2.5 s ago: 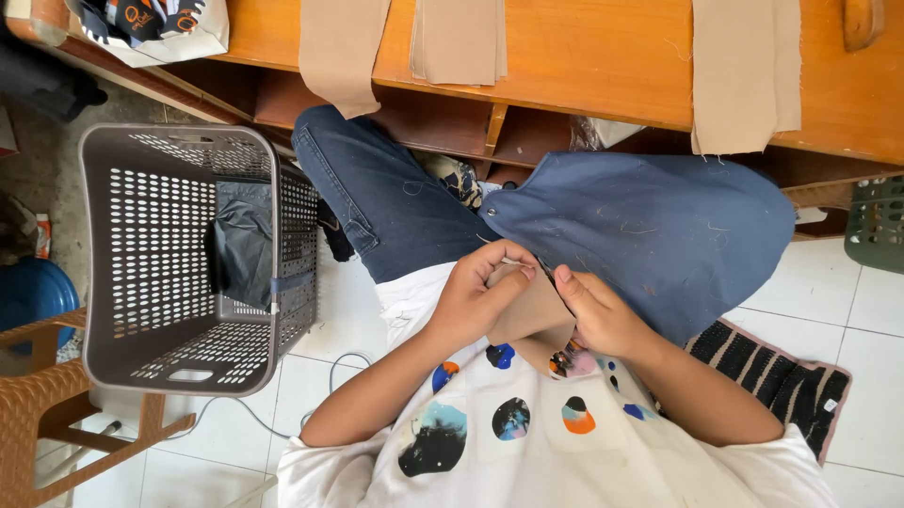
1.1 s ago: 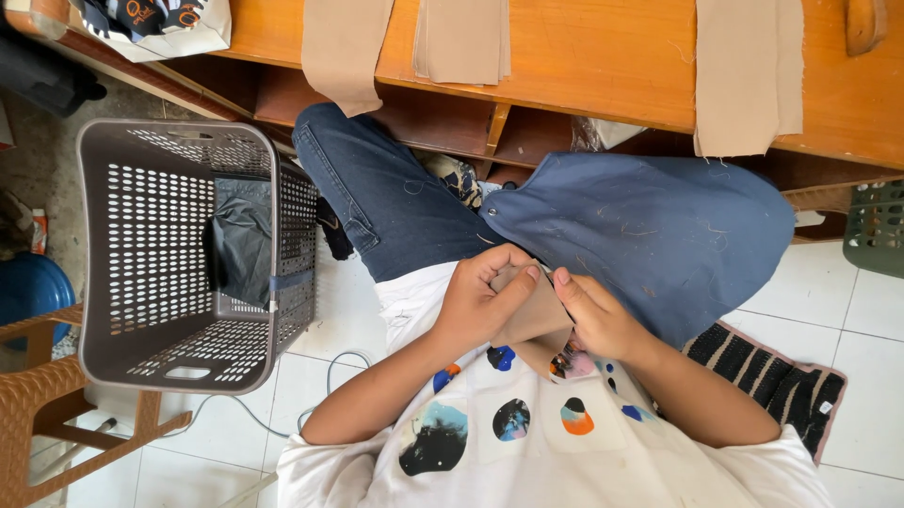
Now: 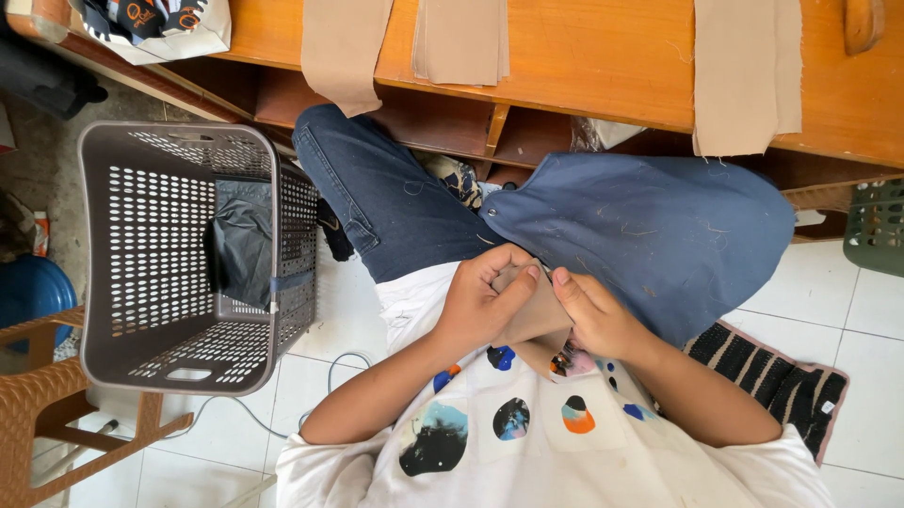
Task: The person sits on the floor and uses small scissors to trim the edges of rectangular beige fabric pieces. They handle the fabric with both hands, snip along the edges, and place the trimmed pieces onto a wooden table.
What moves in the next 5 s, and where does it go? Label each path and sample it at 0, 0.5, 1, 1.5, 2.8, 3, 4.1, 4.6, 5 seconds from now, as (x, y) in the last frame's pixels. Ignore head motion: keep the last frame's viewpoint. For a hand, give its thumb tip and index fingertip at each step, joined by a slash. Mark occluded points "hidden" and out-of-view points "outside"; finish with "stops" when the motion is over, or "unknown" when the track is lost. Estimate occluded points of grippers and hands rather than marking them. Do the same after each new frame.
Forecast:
left hand: (536, 267)/(540, 277) (539, 266)/(542, 276) (534, 267)/(535, 279) (542, 270)/(543, 283) (547, 288)/(535, 261) stops

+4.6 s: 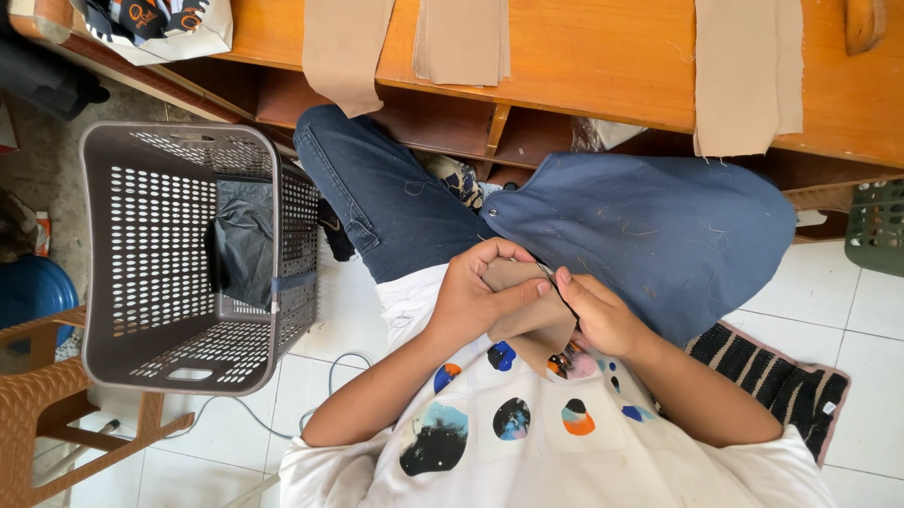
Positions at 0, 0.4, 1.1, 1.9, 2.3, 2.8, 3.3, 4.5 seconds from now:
beige fabric piece: (538, 313) (538, 313) (538, 314) (510, 298) (558, 231) (524, 238) (533, 273) (545, 275)
small black thread snips: (558, 286) (555, 281) (559, 288) (576, 285) (616, 247) (617, 233) (615, 244) (629, 229)
left hand: (546, 284)/(531, 258) (546, 285)/(531, 259) (546, 283)/(531, 257) (496, 231)/(491, 205) (493, 224)/(531, 210) (519, 245)/(525, 240) (542, 257)/(547, 249) (545, 247)/(552, 245)
right hand: (562, 271)/(559, 328) (561, 271)/(559, 326) (565, 271)/(560, 324) (540, 299)/(546, 301) (574, 247)/(574, 247) (575, 242)/(572, 222) (565, 247)/(570, 240) (588, 225)/(584, 226)

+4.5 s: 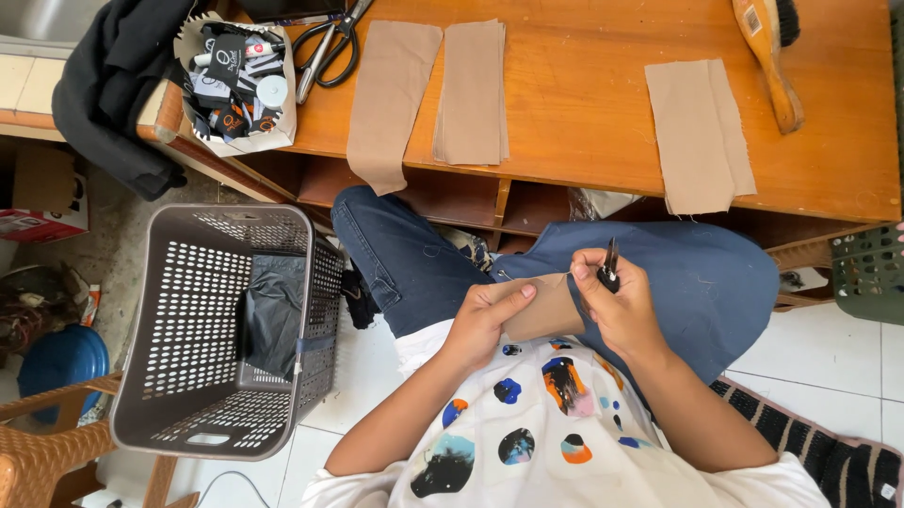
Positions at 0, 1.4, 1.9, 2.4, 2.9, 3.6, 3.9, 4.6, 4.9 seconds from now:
beige fabric piece: (542, 308) (540, 323) (540, 331) (541, 343) (541, 345) (523, 325) (518, 331) (517, 318) (521, 320)
small black thread snips: (609, 268) (587, 300) (590, 296) (599, 315) (598, 303) (575, 329) (561, 335) (554, 332) (548, 331)
left hand: (540, 283)/(546, 283) (525, 288)/(530, 298) (541, 304)/(541, 306) (546, 307)/(552, 314) (546, 320)/(548, 316) (534, 323)/(532, 308) (529, 311)/(525, 301) (513, 290)/(512, 289) (519, 293)/(517, 291)
right hand: (575, 266)/(573, 268) (556, 303)/(554, 311) (559, 300)/(557, 309) (565, 318)/(566, 328) (567, 309)/(562, 315) (577, 310)/(558, 332) (564, 325)/(551, 349) (563, 315)/(535, 325) (553, 313)/(531, 333)

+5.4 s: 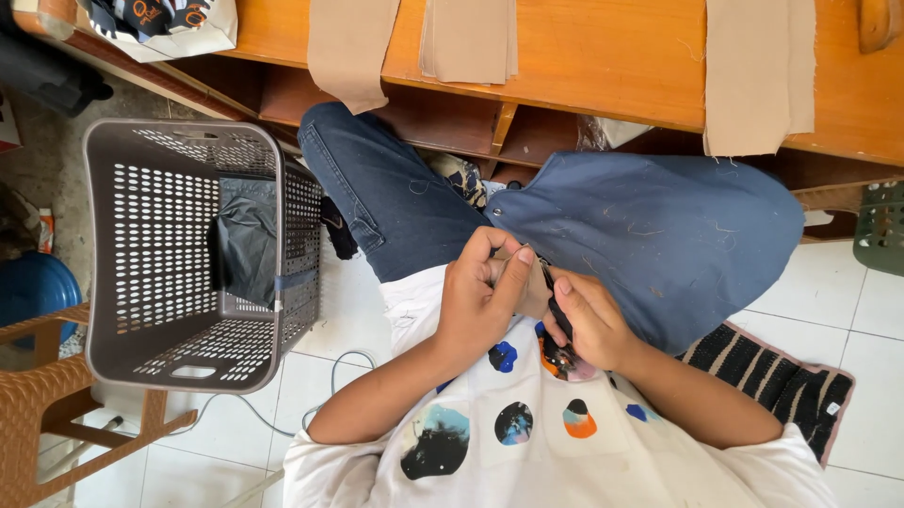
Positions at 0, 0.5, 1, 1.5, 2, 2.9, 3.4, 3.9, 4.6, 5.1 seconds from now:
small black thread snips: (557, 301) (561, 301) (560, 302) (560, 302) (560, 302) (560, 301) (561, 301) (563, 297) (589, 279) (609, 274)
left hand: (524, 254)/(523, 256) (532, 258)/(534, 263) (532, 262)/(536, 267) (534, 266)/(538, 271) (532, 266)/(536, 271) (536, 265)/(537, 270) (535, 264)/(539, 269) (533, 262)/(537, 268) (541, 296)/(538, 262) (548, 297)/(546, 282)
right hand: (564, 273)/(530, 311) (568, 275)/(527, 298) (569, 275)/(548, 320) (565, 276)/(552, 321) (563, 279)/(549, 318) (564, 277)/(552, 320) (566, 274)/(549, 320) (568, 269)/(547, 309) (551, 290)/(559, 285) (633, 265)/(589, 275)

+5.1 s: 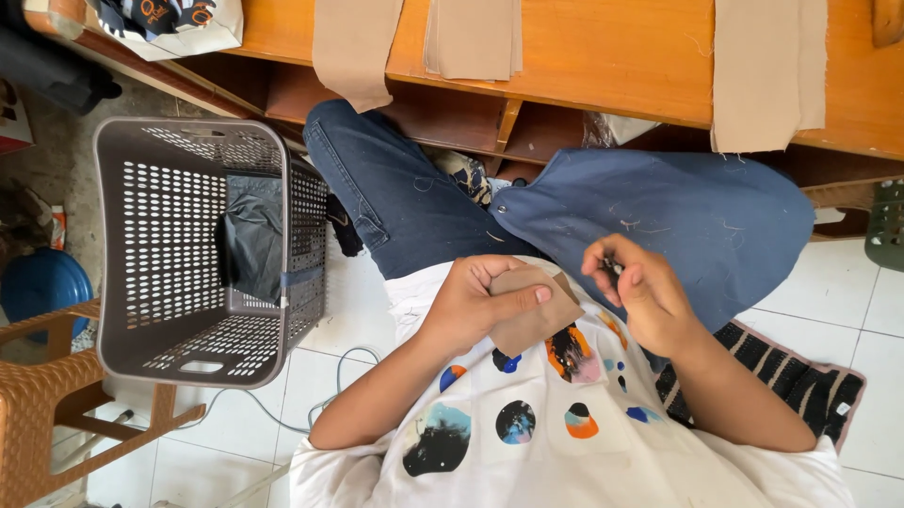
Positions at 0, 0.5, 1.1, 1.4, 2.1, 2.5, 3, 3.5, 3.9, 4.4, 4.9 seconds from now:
small black thread snips: (612, 272) (578, 292) (571, 294) (571, 293) (568, 292) (568, 292) (565, 288) (565, 287) (566, 287) stops
right hand: (636, 264)/(592, 274) (587, 297)/(567, 281) (581, 297)/(578, 305) (579, 293)/(583, 307) (578, 290)/(585, 308) (578, 290)/(586, 308) (576, 286)/(583, 303) (576, 284)/(583, 302) (573, 284)/(584, 302) (581, 279)/(585, 302) (589, 270)/(586, 304)

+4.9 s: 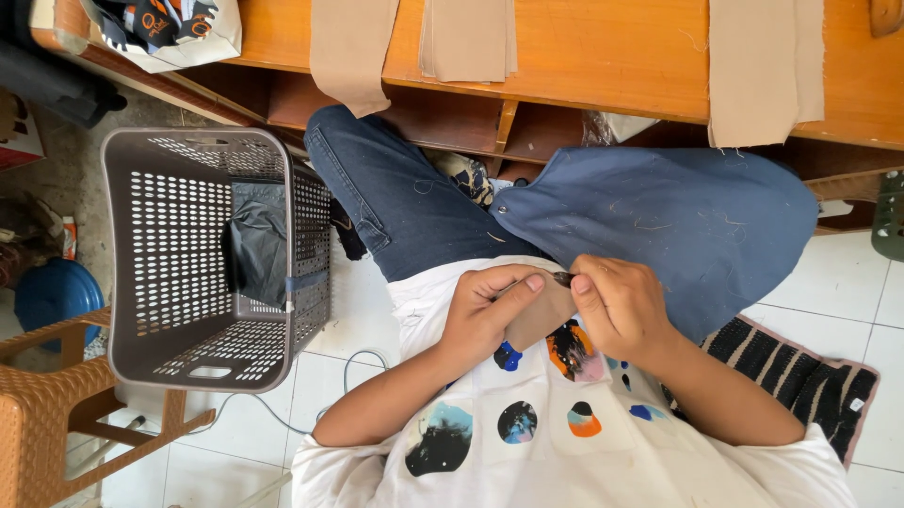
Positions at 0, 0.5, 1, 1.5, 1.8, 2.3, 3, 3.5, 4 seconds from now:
small black thread snips: (565, 278) (564, 277) (569, 277) (561, 282) (560, 282) (561, 284) (561, 284) (563, 283) (589, 274)
left hand: (542, 276)/(559, 276) (549, 285)/(557, 272) (537, 275)/(557, 278) (552, 290)/(557, 275) (552, 292)/(555, 275) (555, 291)/(558, 276) (555, 290)/(561, 277) (552, 283)/(564, 277) (536, 263)/(561, 272)
right hand: (585, 267)/(584, 301) (581, 270)/(585, 294) (586, 267)/(587, 304) (578, 274)/(585, 305) (577, 276)/(581, 301) (579, 279)/(582, 303) (577, 276)/(581, 304) (579, 275)/(589, 305) (598, 264)/(576, 282)

